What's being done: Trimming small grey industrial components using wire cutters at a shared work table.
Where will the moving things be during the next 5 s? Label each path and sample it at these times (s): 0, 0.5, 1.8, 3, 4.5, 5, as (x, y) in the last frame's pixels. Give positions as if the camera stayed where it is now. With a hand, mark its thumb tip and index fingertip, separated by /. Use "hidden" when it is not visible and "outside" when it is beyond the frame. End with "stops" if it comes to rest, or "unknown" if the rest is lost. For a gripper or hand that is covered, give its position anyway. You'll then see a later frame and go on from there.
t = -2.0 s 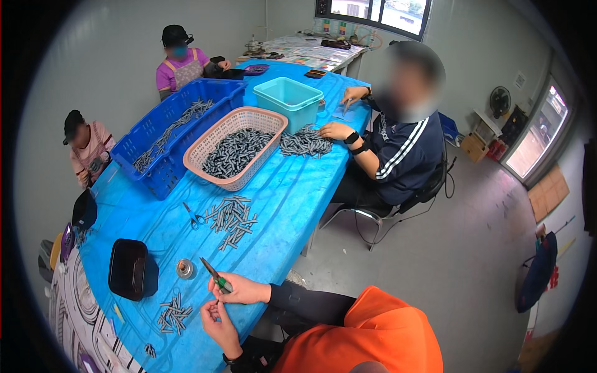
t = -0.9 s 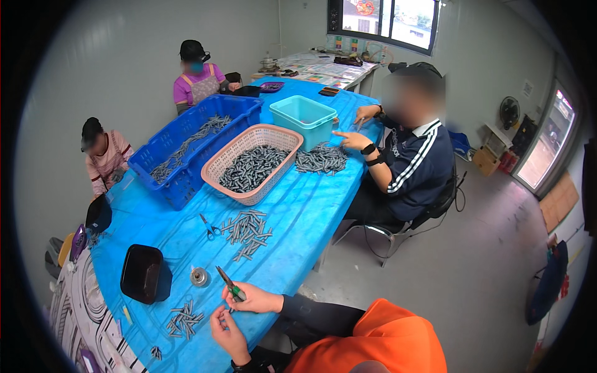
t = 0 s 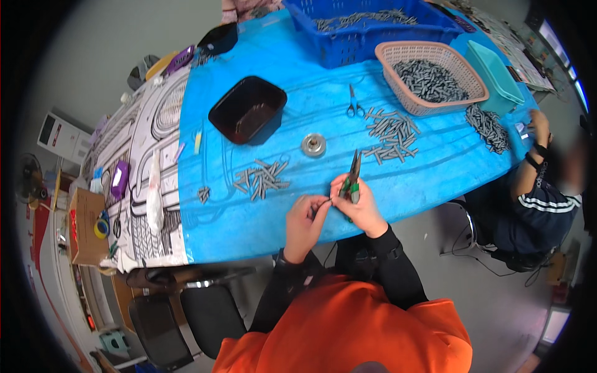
green-handled pliers: (353, 179) (356, 183) (358, 168) (340, 180) (345, 183) (345, 183)
small grey tube piece: (329, 200) (331, 202) (312, 147) (314, 171) (283, 190) (210, 194)
left hand: (327, 204)/(324, 200) (328, 206)/(325, 203) (308, 148)/(304, 148) (310, 175)/(309, 173) (278, 196)/(274, 191) (217, 196)/(208, 193)
right hand: (333, 198)/(335, 185) (336, 201)/(337, 185) (345, 185)/(343, 169) (336, 204)/(326, 186) (341, 212)/(332, 191) (342, 210)/(333, 191)

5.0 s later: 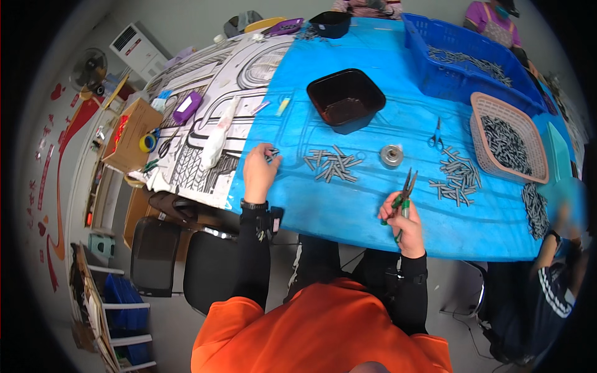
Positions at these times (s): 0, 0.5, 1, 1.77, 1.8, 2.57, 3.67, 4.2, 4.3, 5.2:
small grey tube piece: hidden hidden (365, 197) (382, 208) (382, 209) (383, 209) (385, 209) (384, 207) (384, 207) (384, 150)
left hand: (281, 158)/(273, 151) (331, 173)/(323, 169) (361, 197)/(358, 192) (377, 213)/(375, 203) (377, 213)/(374, 202) (379, 211)/(379, 210) (381, 212)/(379, 208) (379, 210)/(378, 208) (378, 210)/(378, 208) (379, 152)/(375, 149)
right hand: (390, 221)/(390, 200) (390, 220)/(390, 200) (381, 212)/(387, 200) (387, 208)/(397, 198) stops

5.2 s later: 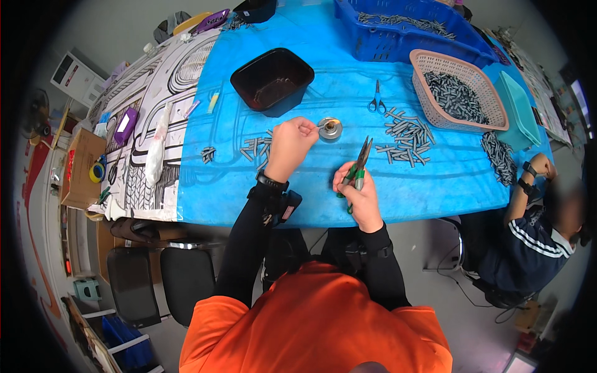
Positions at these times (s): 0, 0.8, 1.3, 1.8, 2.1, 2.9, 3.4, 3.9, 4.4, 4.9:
green-handled pliers: (358, 169) (357, 168) (335, 180) (336, 181) (340, 176) (353, 173) stops
small grey tube piece: (322, 126) (323, 127) (323, 159) (322, 161) (310, 160) hidden hidden hidden hidden hidden
small grey tube piece: hidden hidden hidden hidden hidden hidden (261, 149) (321, 180) (326, 189) (326, 189)
left hand: (317, 130)/(312, 128) (316, 127)/(313, 126) (316, 161)/(317, 158) (316, 163)/(318, 162) (304, 164)/(304, 162) (276, 161)/(265, 154) (263, 151)/(260, 150) (321, 187)/(318, 183) (325, 196)/(323, 193) (323, 195)/(317, 181)
right hand: (340, 186)/(343, 171) (341, 188)/(340, 170) (326, 202)/(323, 188) (329, 204)/(333, 196) (331, 203)/(324, 182) (345, 197)/(340, 177) (343, 197)/(339, 177) (330, 188)/(336, 175) stops

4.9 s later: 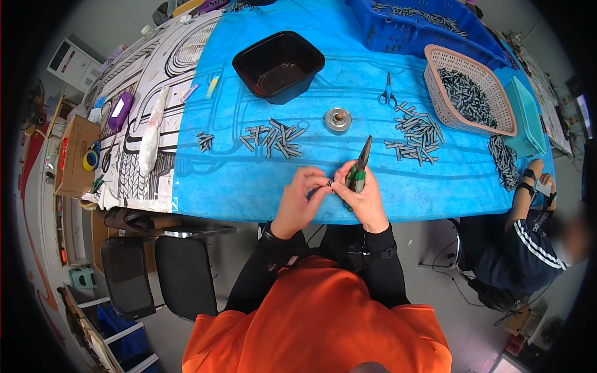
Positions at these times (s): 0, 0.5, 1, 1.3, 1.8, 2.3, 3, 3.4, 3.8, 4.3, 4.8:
green-handled pliers: (359, 169) (359, 170) (364, 168) (367, 164) (346, 159) (339, 157) (339, 159) (336, 160) (354, 168) stops
small grey tube piece: (330, 183) (332, 185) (335, 181) (337, 179) (320, 173) (312, 176) (311, 173) (308, 174) (327, 178) stops
left hand: (326, 189)/(320, 174) (327, 186)/(320, 174) (332, 186)/(330, 180) (337, 185)/(335, 182) (316, 173)/(316, 173) (311, 173)/(310, 174) (313, 173)/(311, 172) (308, 176)/(306, 176) (322, 182)/(321, 178) (324, 185)/(324, 182) (327, 185)/(325, 181)
right hand: (333, 184)/(342, 172) (334, 188)/(340, 173) (339, 183)/(347, 169) (341, 179)/(348, 164) (325, 172)/(331, 157) (320, 174)/(324, 161) (319, 173)/(324, 162) (316, 174)/(321, 162) (332, 181)/(338, 168) stops

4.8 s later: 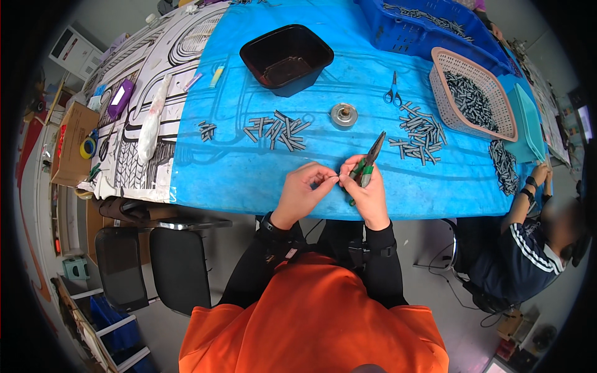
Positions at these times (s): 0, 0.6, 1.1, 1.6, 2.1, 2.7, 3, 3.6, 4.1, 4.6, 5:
green-handled pliers: (366, 163) (366, 163) (365, 163) (364, 162) (360, 163) (359, 162) (349, 166) (345, 169) (346, 168) (360, 167) (355, 166)
small grey tube piece: (337, 176) (337, 175) (337, 177) (331, 125) (335, 110) (336, 110) (334, 137) (338, 147) (337, 149) (224, 135) hidden
left hand: (334, 179)/(333, 174) (333, 178)/(332, 176) (330, 179)/(329, 176) (325, 128)/(320, 125) (329, 111)/(324, 109) (329, 112)/(323, 111) (328, 137)/(327, 136) (330, 146)/(331, 145) (331, 147)/(330, 147) (225, 139)/(220, 137) (251, 142)/(240, 130)
right hand: (342, 178)/(348, 161) (341, 179)/(348, 161) (341, 177)/(348, 163) (345, 181)/(346, 161) (343, 184)/(343, 164) (343, 183)/(343, 163) (338, 188)/(335, 168) (336, 193)/(328, 168) (337, 192)/(334, 177) (353, 194)/(347, 174) (349, 191)/(342, 171)

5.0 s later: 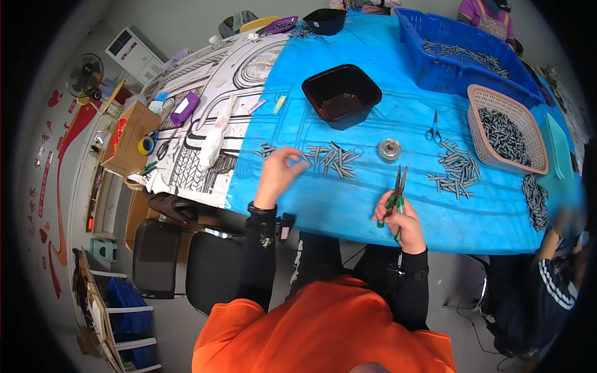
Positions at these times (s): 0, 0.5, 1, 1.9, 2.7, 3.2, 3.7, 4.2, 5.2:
green-handled pliers: (396, 196) (397, 198) (398, 198) (411, 197) (412, 198) (412, 196) stops
small grey tube piece: hidden hidden (342, 180) (384, 202) (385, 204) (384, 203) (385, 202) (385, 201) (385, 144)
left hand: (307, 166)/(297, 154) (316, 170)/(312, 170) (338, 182)/(336, 179) (377, 207)/(380, 196) (378, 208)/(379, 204) (377, 206)/(377, 203) (380, 205)/(379, 203) (381, 204)/(380, 201) (379, 147)/(375, 147)
right hand: (389, 218)/(384, 200) (389, 221)/(385, 203) (381, 216)/(384, 204) (385, 205)/(394, 195) (386, 207)/(397, 194) (391, 203)/(397, 192) (389, 203)/(397, 193) (390, 203)/(398, 193) (395, 199)/(399, 188)

